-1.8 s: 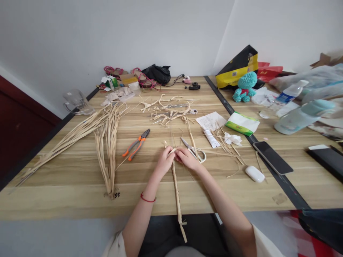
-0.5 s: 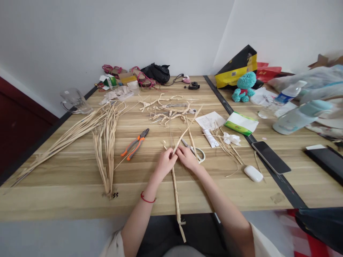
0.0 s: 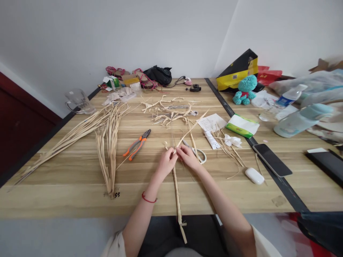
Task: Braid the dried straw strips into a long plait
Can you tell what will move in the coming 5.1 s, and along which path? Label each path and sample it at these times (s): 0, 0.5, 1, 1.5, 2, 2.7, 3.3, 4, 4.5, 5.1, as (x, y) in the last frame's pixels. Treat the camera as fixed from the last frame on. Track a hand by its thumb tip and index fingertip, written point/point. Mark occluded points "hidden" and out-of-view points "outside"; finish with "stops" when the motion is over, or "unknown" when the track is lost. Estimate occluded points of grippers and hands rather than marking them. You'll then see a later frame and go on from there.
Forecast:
long dried straw strip: (191, 129) (194, 127) (195, 128) (191, 130) (187, 129) (180, 128) (174, 124) (194, 125) (206, 142) (215, 177)

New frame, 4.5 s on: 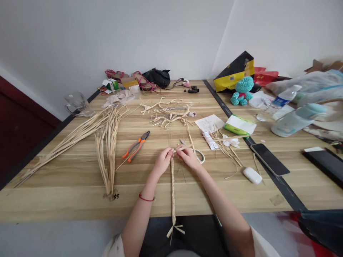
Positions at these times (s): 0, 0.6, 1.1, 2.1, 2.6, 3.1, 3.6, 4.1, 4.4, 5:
braided straw plait: (173, 193) (170, 192) (170, 190) (166, 187) (170, 187) (171, 186) (170, 186) (170, 187) (171, 186) (170, 182)
long dried straw strip: (204, 143) (213, 178) (212, 161) (207, 149) (205, 152) (206, 153) (204, 156) (206, 164) (206, 164) (185, 147)
left hand: (173, 150)/(172, 158) (173, 159)/(171, 159) (173, 151)/(173, 153) (171, 151)/(168, 145) (175, 149)/(170, 147) (175, 148)/(170, 149) (172, 147)/(173, 152) (173, 148)/(172, 152) (176, 150)/(174, 152) (165, 146)/(163, 147)
right hand: (178, 149)/(178, 156) (176, 151)/(174, 153) (177, 149)/(176, 150) (177, 152)/(179, 153) (177, 151)/(180, 152) (176, 151)/(179, 153) (173, 155)/(174, 153) (173, 155)/(174, 152) (174, 154)/(175, 147) (174, 153)/(176, 145)

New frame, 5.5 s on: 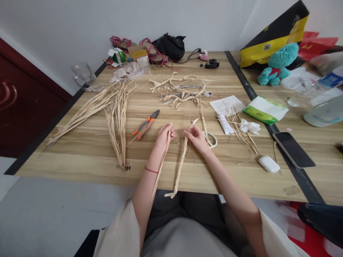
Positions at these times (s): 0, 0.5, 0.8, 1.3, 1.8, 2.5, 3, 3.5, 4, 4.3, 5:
braided straw plait: (181, 163) (181, 165) (180, 165) (177, 157) (176, 154) (176, 162) (175, 164) (179, 164) (181, 162) (185, 159) (190, 158)
long dried straw strip: (160, 170) (159, 171) (162, 168) (162, 159) (168, 154) (161, 153) (160, 157) (162, 161) (160, 155) (158, 157) (157, 157)
left hand: (173, 125)/(170, 129) (181, 129)/(179, 131) (183, 128)/(182, 130) (181, 124)/(182, 125) (180, 124)/(181, 126) (180, 131)/(178, 130) (179, 136)/(177, 135) (179, 136)/(179, 136) (177, 134)/(176, 137) stops
right hand: (185, 133)/(187, 132) (186, 131)/(187, 133) (184, 130)/(185, 133) (181, 124)/(182, 131) (182, 124)/(181, 128) (183, 124)/(181, 128) (178, 129)/(181, 130) (178, 129)/(180, 132) (179, 128)/(180, 131) (179, 130)/(180, 131) (178, 132)/(177, 130)

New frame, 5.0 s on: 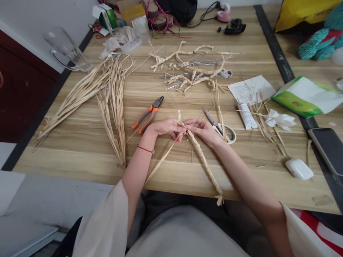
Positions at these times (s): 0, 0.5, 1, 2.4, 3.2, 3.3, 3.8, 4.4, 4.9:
braided straw plait: (203, 161) (198, 161) (198, 161) (197, 163) (197, 161) (197, 161) (196, 162) (198, 162) (200, 163)
long dried straw strip: (163, 158) (164, 157) (166, 154) (169, 158) (161, 160) (161, 160) (156, 151) (153, 149) (153, 149)
left hand: (187, 132)/(185, 135) (189, 129)/(186, 127) (191, 127)/(183, 122) (189, 127)/(193, 120) (188, 130)/(190, 126) (188, 130)/(188, 126) (182, 119)/(181, 115) (185, 129)/(182, 126) (185, 129)/(182, 125)
right hand: (189, 129)/(186, 124) (189, 126)/(188, 126) (191, 126)/(188, 127) (193, 122)/(192, 123) (193, 123)/(191, 122) (193, 124)/(191, 122) stops

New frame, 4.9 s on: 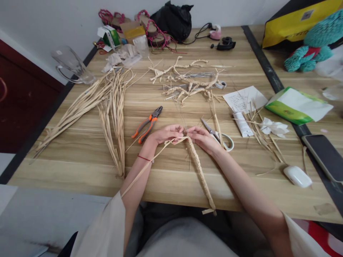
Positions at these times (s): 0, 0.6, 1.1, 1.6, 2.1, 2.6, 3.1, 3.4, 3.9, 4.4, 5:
braided straw plait: (199, 172) (200, 172) (200, 172) (200, 172) (200, 172) (201, 172) (202, 171) (207, 168) (208, 166) stops
long dried straw strip: (152, 159) (152, 159) (152, 159) (153, 164) (154, 167) stops
left hand: (184, 138)/(180, 135) (182, 138)/(179, 134) (184, 138)/(180, 136) (186, 138)/(185, 136) (185, 138)/(184, 139) (186, 136)/(185, 140) (186, 138)/(185, 143) stops

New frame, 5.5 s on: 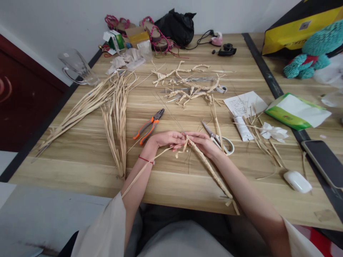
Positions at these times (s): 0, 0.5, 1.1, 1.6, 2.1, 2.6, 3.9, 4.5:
left hand: (187, 144)/(183, 147) (186, 142)/(183, 146) (186, 140)/(186, 142) (187, 138)/(187, 141) (187, 139)/(187, 140) (188, 138)/(189, 140) (187, 142)/(188, 140) (187, 144)/(186, 142)

